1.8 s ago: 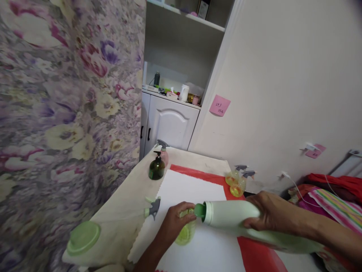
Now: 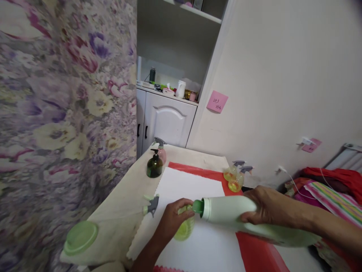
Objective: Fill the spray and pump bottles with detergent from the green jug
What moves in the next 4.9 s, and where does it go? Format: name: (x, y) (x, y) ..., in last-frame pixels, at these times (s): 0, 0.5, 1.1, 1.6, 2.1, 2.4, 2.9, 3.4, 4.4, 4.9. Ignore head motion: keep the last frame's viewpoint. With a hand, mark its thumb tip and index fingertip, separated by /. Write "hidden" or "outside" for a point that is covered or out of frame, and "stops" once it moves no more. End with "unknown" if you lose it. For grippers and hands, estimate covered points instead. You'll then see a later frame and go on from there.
pale green detergent jug: (255, 219) (255, 219) (255, 219) (255, 219) (256, 219) (256, 219) (256, 219) (256, 218) (242, 226) (196, 177)
yellow-green spray bottle: (183, 226) (184, 226) (184, 225) (184, 225) (184, 225) (184, 225) (184, 225) (184, 225) (185, 225) (184, 217)
left hand: (193, 213)/(196, 208) (193, 212)/(195, 207) (193, 214)/(195, 209) (193, 213)/(195, 208) (193, 213)/(195, 208) (193, 213)/(195, 208) (193, 212)/(195, 207) (193, 212)/(194, 207) (191, 212)/(193, 207) (188, 219)/(192, 208)
right hand: (244, 219)/(249, 213) (244, 219)/(250, 214) (244, 219)/(250, 214) (243, 219)/(250, 214) (243, 218)/(252, 213) (244, 218)/(252, 214) (244, 218)/(251, 213) (243, 218)/(250, 213) (241, 217)/(244, 218) (216, 168)/(211, 184)

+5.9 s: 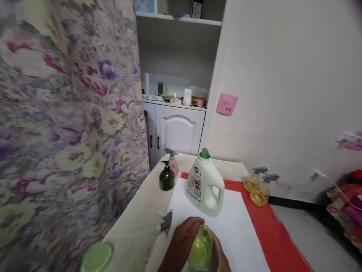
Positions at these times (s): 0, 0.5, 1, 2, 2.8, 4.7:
yellow-green spray bottle: (201, 249) (199, 248) (201, 248) (201, 248) (204, 249) (214, 262)
gray trigger spray head: (165, 223) (167, 221) (174, 208) (167, 204) (204, 218) (194, 212)
left hand: (198, 223)/(205, 225) (157, 231)/(164, 225) (167, 220)/(171, 210) (176, 212)/(172, 202) (206, 228)/(203, 217) (201, 225)/(201, 214)
right hand: outside/(206, 231) (200, 271)/(205, 231) (199, 267)/(206, 231) (200, 271)/(205, 229) (202, 269)/(206, 227) (214, 240)/(195, 239)

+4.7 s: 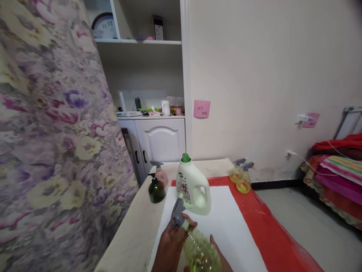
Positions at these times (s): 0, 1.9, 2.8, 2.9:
yellow-green spray bottle: (201, 255) (199, 245) (208, 252) (207, 252)
gray trigger spray head: (178, 215) (182, 216) (203, 223) (203, 220)
left hand: (185, 224)/(186, 216) (189, 226)/(189, 216) (204, 233)/(206, 220) (204, 231)/(205, 217)

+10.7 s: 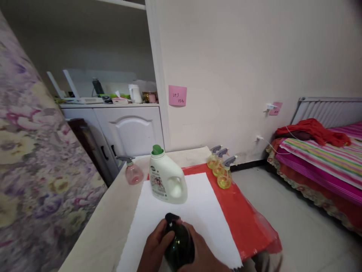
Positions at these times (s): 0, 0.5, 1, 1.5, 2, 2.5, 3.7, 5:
pale green detergent jug: (167, 178) (167, 178) (167, 178) (167, 178) (167, 178) (167, 178) (167, 178) (175, 177)
dark green round bottle: (180, 247) (180, 248) (181, 252) (181, 255) (178, 251) (179, 249) (186, 234) (186, 234)
black pump head: (171, 220) (169, 221) (168, 229) (165, 236) (164, 227) (124, 227) (140, 233) (150, 231)
left hand: (175, 229)/(176, 219) (175, 233)/(174, 220) (179, 237)/(173, 230) (180, 241)/(170, 228) (177, 230)/(169, 223) (138, 224)/(135, 215) (129, 247)/(139, 233) (135, 244)/(145, 232)
right hand: outside/(179, 221) outside/(180, 226) outside/(182, 229) outside/(181, 231) outside/(182, 229) outside/(182, 227) (201, 227)/(199, 209) (183, 169)/(188, 182)

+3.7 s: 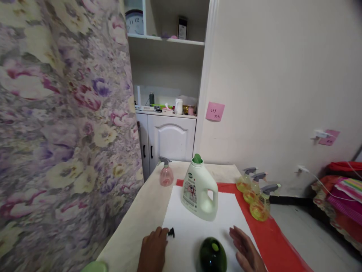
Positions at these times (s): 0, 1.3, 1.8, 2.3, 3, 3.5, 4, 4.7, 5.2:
pale green detergent jug: (199, 191) (209, 187) (281, 247) (292, 271) outside outside outside outside outside
black pump head: (171, 233) (179, 235) stops
left hand: (161, 242)/(169, 233) (165, 242)/(173, 234) (168, 241)/(174, 236) (169, 243)/(175, 239) (169, 244)/(175, 240) (169, 245)/(174, 241) (169, 244)/(175, 240) (169, 245)/(175, 236) (172, 247)/(178, 233)
right hand: (238, 251)/(234, 230) (223, 180)/(226, 195) (281, 226)/(291, 240) (286, 268)/(298, 270) (281, 268)/(297, 264) (279, 263)/(294, 260) (280, 262)/(295, 257) (278, 261)/(294, 256) (278, 259)/(293, 256)

